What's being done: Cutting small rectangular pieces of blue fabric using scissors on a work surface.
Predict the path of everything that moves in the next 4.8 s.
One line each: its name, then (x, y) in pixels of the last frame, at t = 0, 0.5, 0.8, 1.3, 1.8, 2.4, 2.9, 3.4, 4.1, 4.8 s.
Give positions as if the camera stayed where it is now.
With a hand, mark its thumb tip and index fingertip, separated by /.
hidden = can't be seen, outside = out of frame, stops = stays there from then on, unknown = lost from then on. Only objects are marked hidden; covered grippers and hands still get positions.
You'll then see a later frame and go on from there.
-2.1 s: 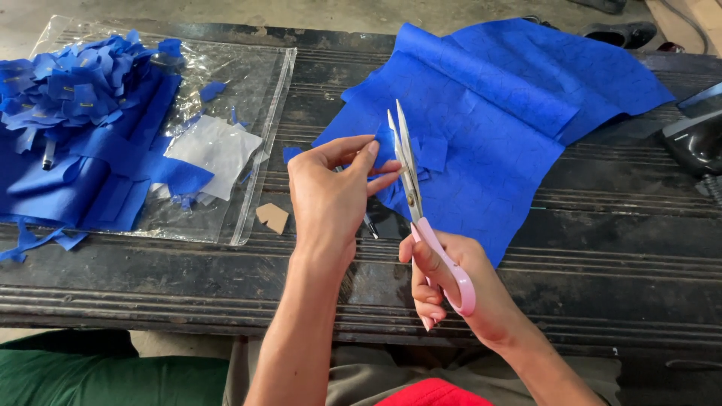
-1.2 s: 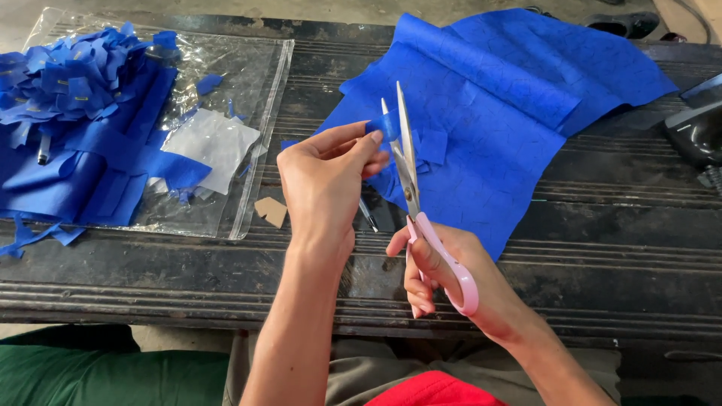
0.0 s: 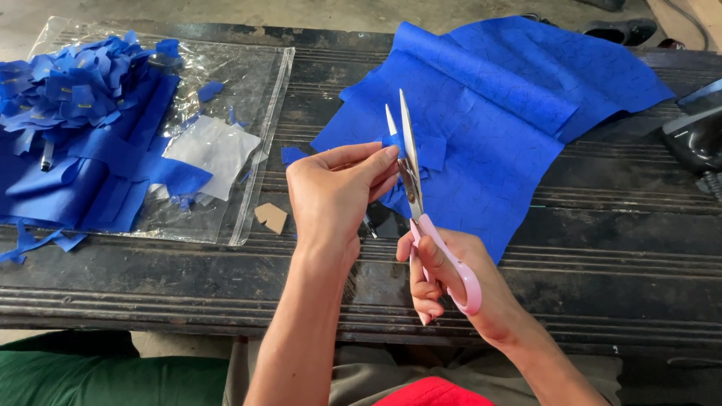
pink-handled scissors: (415, 202) (414, 201) (414, 201) (416, 187) (419, 179) (416, 185) (416, 187) (417, 187) (466, 118) (455, 116)
small notched blue fabric piece: (393, 143) (391, 145) (389, 145) (387, 122) (396, 124) (396, 130) (393, 131) (393, 131) (388, 144) (401, 160)
left hand: (398, 148)/(389, 147) (396, 148)/(389, 148) (395, 150)/(384, 149) (382, 122)/(378, 118) (388, 119)/(382, 115) (391, 130)/(387, 124) (388, 130)/(384, 124) (389, 131)/(384, 125) (387, 144)/(385, 134) (405, 169)/(398, 163)
right hand: (419, 236)/(404, 262) (417, 234)/(405, 264) (415, 232)/(404, 262) (429, 210)/(399, 242) (433, 205)/(407, 235) (429, 214)/(407, 242) (431, 214)/(413, 248) (425, 213)/(413, 250) (416, 170)/(428, 148) (414, 172)/(430, 149)

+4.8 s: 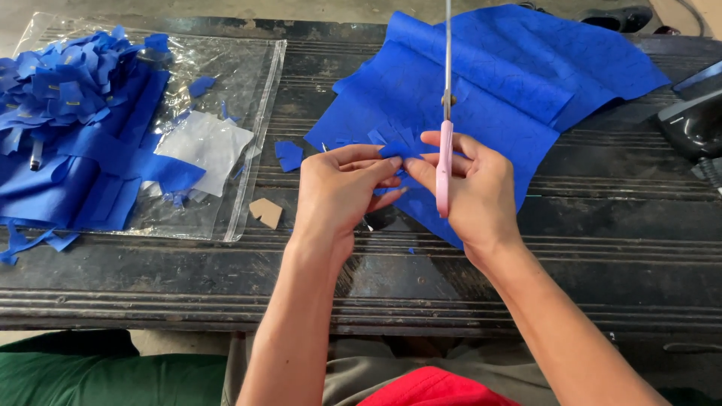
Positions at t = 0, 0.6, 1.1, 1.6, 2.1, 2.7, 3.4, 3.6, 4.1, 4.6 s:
pink-handled scissors: (447, 107) (432, 156) (429, 179) (425, 178) (423, 180) (425, 175) stops
small notched blue fabric piece: (394, 152) (392, 120) (388, 106) (394, 113) (393, 117) (397, 110) stops
left hand: (397, 161)/(391, 155) (395, 126)/(384, 127) (390, 118)/(382, 121) (394, 121)/(385, 124) (395, 125)/(386, 128) (396, 118)/(389, 122) (403, 122)/(396, 122) stops
right hand: (407, 164)/(423, 141) (400, 205)/(412, 194) (415, 218)/(400, 216) (415, 212)/(394, 218) (413, 213)/(392, 219) (416, 204)/(393, 215) (415, 203)/(393, 215) (417, 202)/(393, 214) (428, 198)/(397, 216) (427, 199)/(398, 218)

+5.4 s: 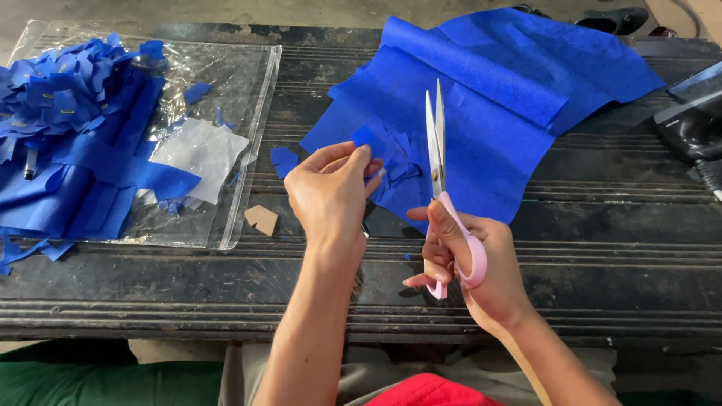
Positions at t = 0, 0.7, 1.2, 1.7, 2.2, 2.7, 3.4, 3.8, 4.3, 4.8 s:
pink-handled scissors: (438, 184) (453, 181) (457, 180) (458, 180) (461, 167) (444, 178) (406, 203) (413, 196) (423, 189) (422, 181)
small notched blue fabric piece: (368, 141) (287, 161) stops
rectangular blue fabric piece: (421, 150) (421, 150) (428, 154) (413, 137) (396, 158) (390, 158) (364, 163) (375, 155) (373, 151) (381, 147)
left hand: (365, 148)/(363, 149) (386, 153)/(396, 149) (407, 167)/(416, 168) (408, 142)/(392, 142) (392, 171)/(376, 168) (388, 168)/(373, 165) (363, 163)/(355, 153) (375, 151)/(364, 140) (374, 152)/(361, 143) (379, 144)/(369, 139)
right hand: (433, 202)/(405, 221) (427, 206)/(448, 245) (429, 207)/(458, 249) (429, 206)/(443, 239) (425, 209)/(426, 193) (413, 220)/(411, 208) (394, 242)/(385, 246) (400, 235)/(385, 237) (401, 233)/(392, 226) (396, 246)/(398, 216)

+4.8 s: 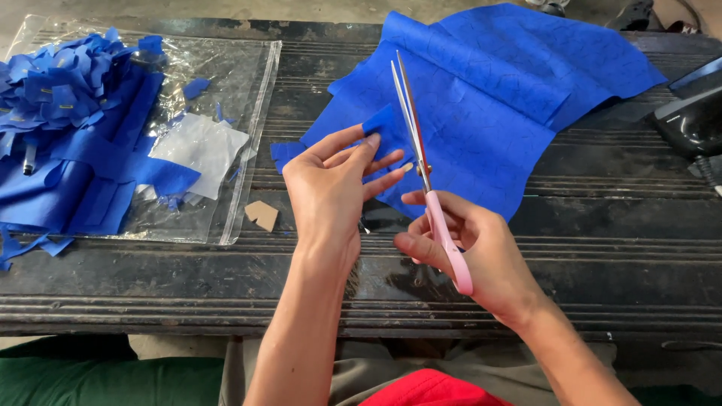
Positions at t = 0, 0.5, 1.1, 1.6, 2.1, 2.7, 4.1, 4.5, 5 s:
pink-handled scissors: (424, 174) (437, 165) (418, 187) (413, 189) (415, 188) (416, 187) (413, 194) stops
rectangular blue fabric piece: (386, 132) (388, 128) (381, 115) (377, 117) (387, 120) (387, 122) (381, 124) (375, 132) (384, 137)
right hand: (398, 239)/(400, 209) (412, 227)/(418, 205) (411, 224)/(396, 238) (400, 233)/(393, 236) (413, 223)/(395, 234) (418, 223)/(401, 239) (404, 231)/(416, 259) (399, 237)/(420, 262) (407, 238)/(406, 255)

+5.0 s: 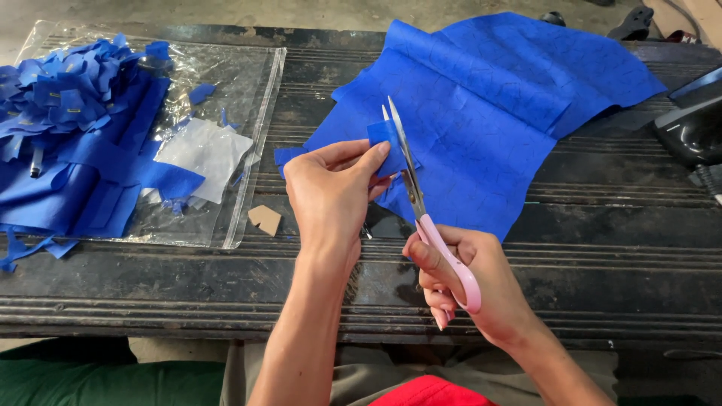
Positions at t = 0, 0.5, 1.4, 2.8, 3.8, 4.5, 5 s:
left hand: (388, 143)/(381, 144) (390, 142)/(380, 145) (370, 153)/(371, 147) (402, 157)/(379, 181) (400, 155)/(357, 184) (395, 151)/(361, 177) (390, 154)/(349, 178)
right hand: (408, 245)/(407, 262) (406, 243)/(429, 269) (408, 243)/(408, 261) (411, 245)/(404, 260) (413, 242)/(414, 268) (407, 244)/(426, 273) (402, 244)/(419, 272)

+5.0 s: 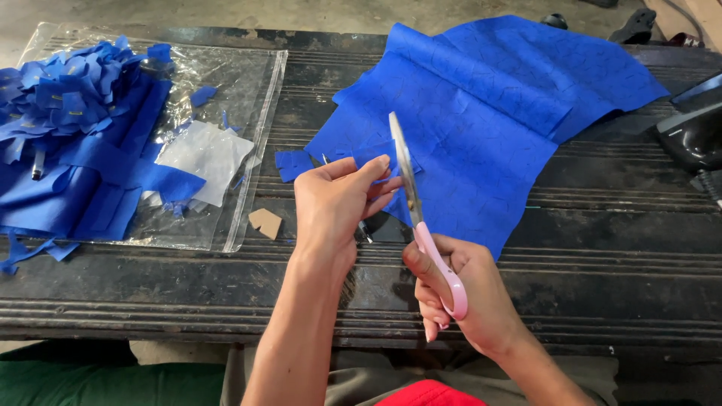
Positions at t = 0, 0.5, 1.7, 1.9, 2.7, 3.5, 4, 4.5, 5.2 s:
rectangular blue fabric piece: (373, 155) (366, 154) (379, 139) (382, 139) (383, 138) (383, 139) (380, 138) (377, 139) (367, 141)
left hand: (389, 158)/(348, 182) (375, 158)/(357, 174) (384, 150)/(376, 149) (387, 151)/(380, 151) (386, 149)/(378, 151) (388, 151)/(381, 152) (387, 148)/(380, 153) (386, 148)/(377, 152) (370, 138)/(365, 144)
right hand: (401, 248)/(418, 276) (408, 250)/(405, 268) (408, 260)/(394, 269) (408, 257)/(395, 267) (414, 257)/(399, 270) (411, 251)/(409, 274) (404, 253)/(422, 279) (402, 258)/(412, 279) (397, 266)/(406, 279)

